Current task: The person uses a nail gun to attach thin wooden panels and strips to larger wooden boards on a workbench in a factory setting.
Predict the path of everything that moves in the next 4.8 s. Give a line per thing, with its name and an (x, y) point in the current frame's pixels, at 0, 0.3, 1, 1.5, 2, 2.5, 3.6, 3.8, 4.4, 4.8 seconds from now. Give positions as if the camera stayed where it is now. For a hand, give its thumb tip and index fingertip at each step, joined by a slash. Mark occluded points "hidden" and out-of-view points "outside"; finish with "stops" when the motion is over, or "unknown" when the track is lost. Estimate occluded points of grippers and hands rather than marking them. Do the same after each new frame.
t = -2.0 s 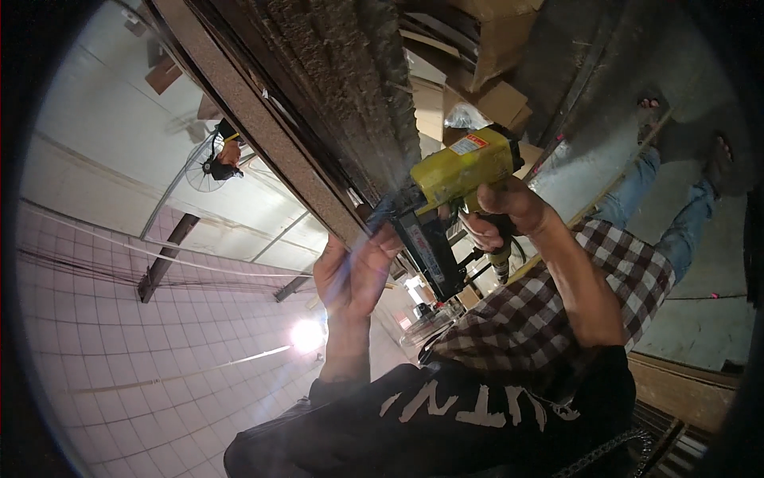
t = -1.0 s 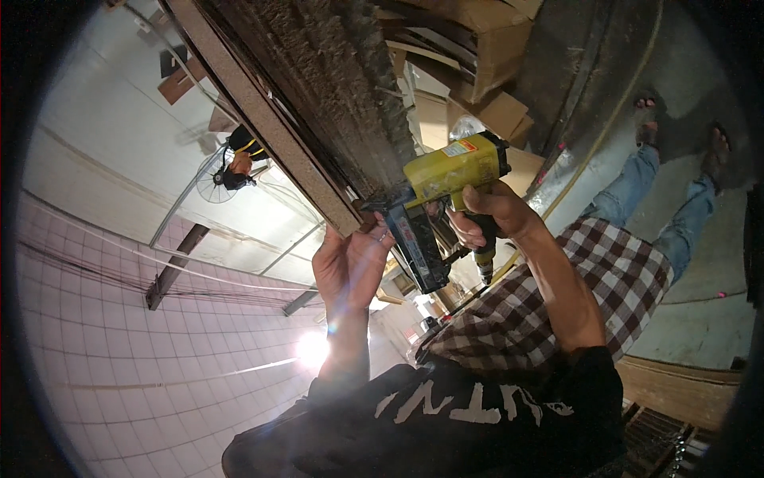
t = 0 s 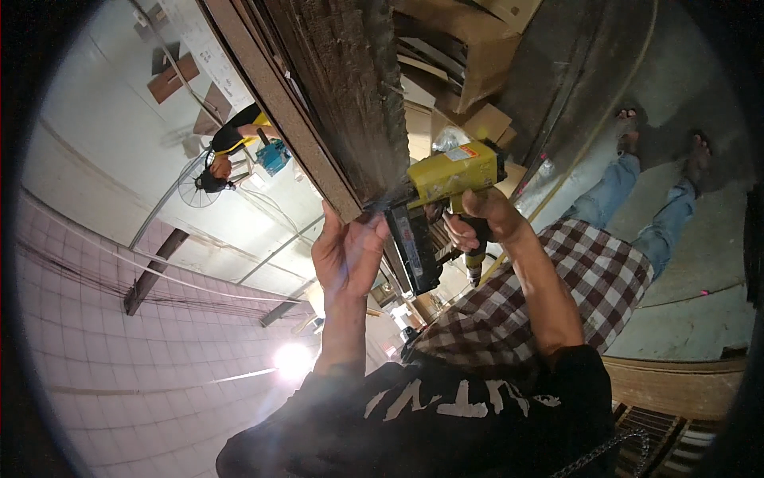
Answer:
yellow pneumatic nail gun: (449, 191) (444, 187) (444, 187) (443, 182) (444, 184) (446, 182) (520, 171) (551, 172) (627, 222) (607, 196)
wood-veneered panel: (272, 110) (274, 111) (276, 115) (278, 119) (276, 118) (271, 109) (254, 102) (230, 111) (200, 130) (275, 116)
right hand: (466, 196)/(443, 207) (465, 185)/(429, 210) (456, 190)/(448, 217) (453, 187)/(440, 212) (452, 194)/(438, 216) (452, 195)/(436, 212) (548, 166)/(526, 205) (581, 170)/(559, 214) (669, 233)/(615, 255) (636, 203)/(616, 235)

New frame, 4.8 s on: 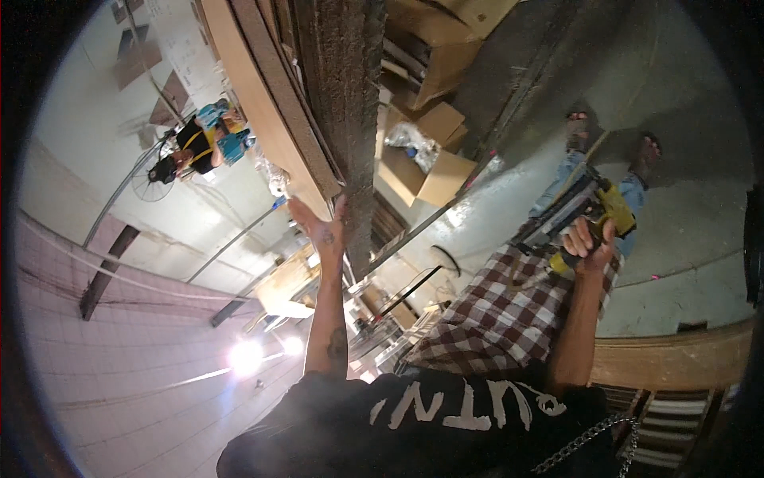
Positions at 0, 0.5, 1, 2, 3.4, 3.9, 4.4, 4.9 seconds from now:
yellow pneumatic nail gun: (587, 210) (610, 230) (604, 218) (570, 119) (540, 170) (407, 362) outside hidden
wood-veneered panel: (275, 108) (259, 115) (259, 115) (259, 115) (206, 152) (212, 202) (193, 223) (181, 187)
left hand: (342, 202)/(296, 197) (348, 210)/(320, 195) (347, 236)/(338, 232) (315, 235)/(301, 226) (275, 294)/(250, 308) (297, 344)/(271, 347) (296, 352)/(280, 365) (260, 317)/(241, 328)
right hand: (612, 218)/(593, 245) (632, 242)/(616, 212) (627, 229)/(613, 215) (563, 124)/(566, 120) (532, 187)/(535, 179) (419, 347)/(397, 325) (266, 448)/(260, 476) unknown

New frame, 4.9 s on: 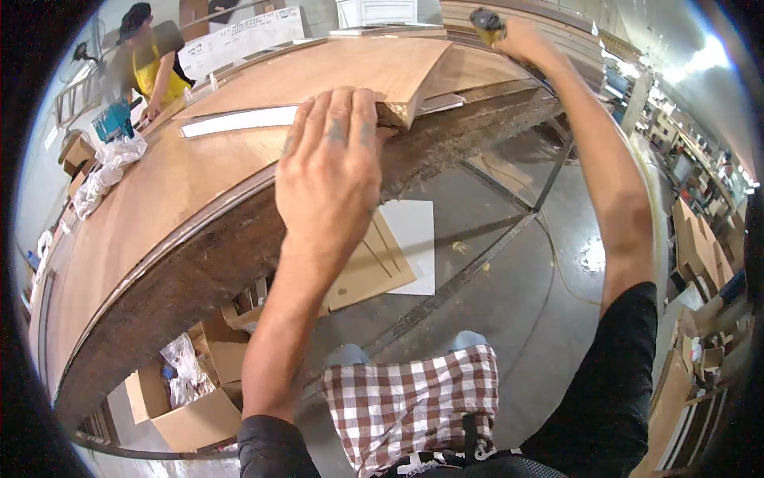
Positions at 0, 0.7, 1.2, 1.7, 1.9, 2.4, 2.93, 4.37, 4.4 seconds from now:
yellow pneumatic nail gun: (489, 26) (565, 33) (522, 20) (504, 53) (539, 39) (532, 71) (547, 52) (483, 58) (482, 57)
wood-veneered panel: (328, 76) (340, 64) (330, 61) (332, 58) (336, 57) (334, 62) (343, 55) (335, 63) (334, 61)
left hand: (366, 126)/(364, 94) (320, 113)/(335, 88) (340, 118)/(338, 95) (344, 109)/(345, 90) (344, 109)/(343, 87) (321, 106)/(316, 95) (340, 109)/(351, 84) (329, 113)/(341, 81) (329, 115)/(342, 81)
right hand: (493, 46)/(511, 37) outside outside outside outside outside (489, 15)/(500, 12) (499, 58)/(495, 56) (501, 58)/(495, 55)

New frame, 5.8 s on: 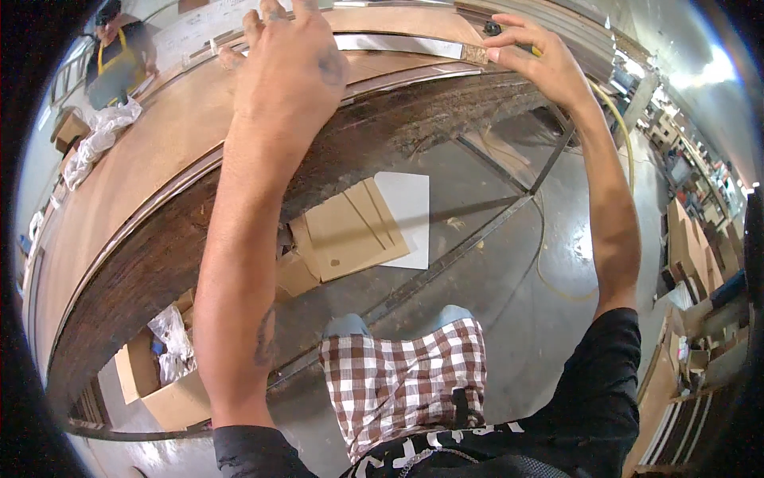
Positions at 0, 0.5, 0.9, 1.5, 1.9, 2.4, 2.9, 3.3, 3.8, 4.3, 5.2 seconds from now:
yellow pneumatic nail gun: (501, 32) (501, 32) (501, 32) (501, 32) (501, 32) (501, 32) (501, 32) (501, 32) (501, 32) (501, 32) (480, 28)
wood-veneered panel: (370, 24) (386, 23) (376, 24) (371, 28) (445, 50) (429, 53) (407, 25) (367, 3) outside (388, 32) (329, 101)
left hand: (331, 62)/outside (315, 65)/(292, 4) (337, 59)/outside (286, 19)/outside unknown
right hand: (496, 55)/(489, 42) (515, 68)/(509, 35) (502, 65)/(481, 28) (506, 80)/(477, 40) (565, 134)/(577, 91) (572, 79)/(519, 82) (508, 74)/(487, 73) (560, 19)/(529, 29) outside/(588, 1) (575, 70)/(537, 78) (478, 62)/(494, 69)

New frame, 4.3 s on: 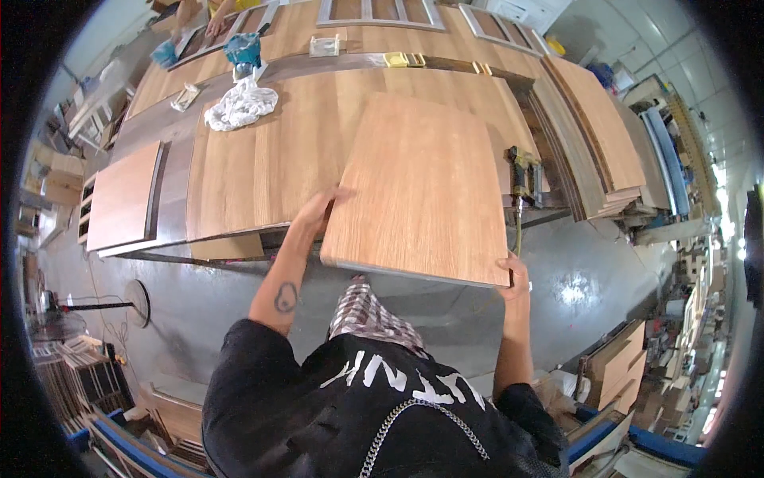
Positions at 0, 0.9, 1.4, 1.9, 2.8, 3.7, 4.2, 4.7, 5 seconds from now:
yellow pneumatic nail gun: (522, 173) (518, 159) (527, 170) (373, 268) (373, 282) (469, 269) (451, 319) (413, 303) (381, 290)
wood-veneered panel: (420, 185) (382, 175) (385, 185) (376, 193) (385, 189) (409, 184) (413, 198) (414, 200) (402, 202)
left hand: (347, 189)/(357, 191) (325, 238)/(331, 243) (358, 281)/(355, 279) (369, 261)/(373, 261) (389, 264)/(384, 256) (363, 255)/(360, 263) (381, 252)/(380, 257) (376, 232)/(378, 236) (371, 224)/(372, 227)
right hand: (502, 261)/(490, 242) (505, 172)/(515, 180) (534, 162)/(531, 164) (403, 258)/(405, 248) (413, 276)/(395, 265) (474, 285)/(473, 278) (450, 327)/(444, 331) (403, 309)/(388, 301) (385, 299)/(365, 290)

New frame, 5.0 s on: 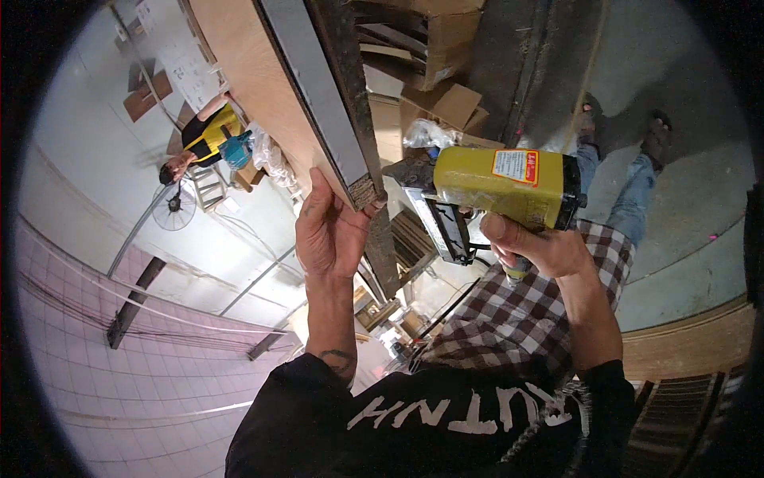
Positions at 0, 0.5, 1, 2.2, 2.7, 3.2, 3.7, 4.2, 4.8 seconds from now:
yellow pneumatic nail gun: (487, 197) (479, 197) (474, 185) (483, 186) (510, 187) hidden hidden hidden hidden
wood-veneered panel: (281, 90) (269, 93) (238, 113) (256, 110) (289, 84) (266, 50) (291, 58) (267, 70) (164, 138)
left hand: (309, 178)/(337, 152) (309, 194)/(320, 159) (311, 214)/(331, 173) (309, 202)/(354, 168) (310, 185)/(355, 152) (344, 181)/(364, 160) (360, 232)/(373, 215) (345, 204)/(360, 192) (242, 247)/(261, 221)
right hand: (493, 230)/(476, 215) (486, 228)/(469, 233) (481, 225)/(449, 206) (490, 225)/(480, 230) (518, 215)/(511, 231) unknown

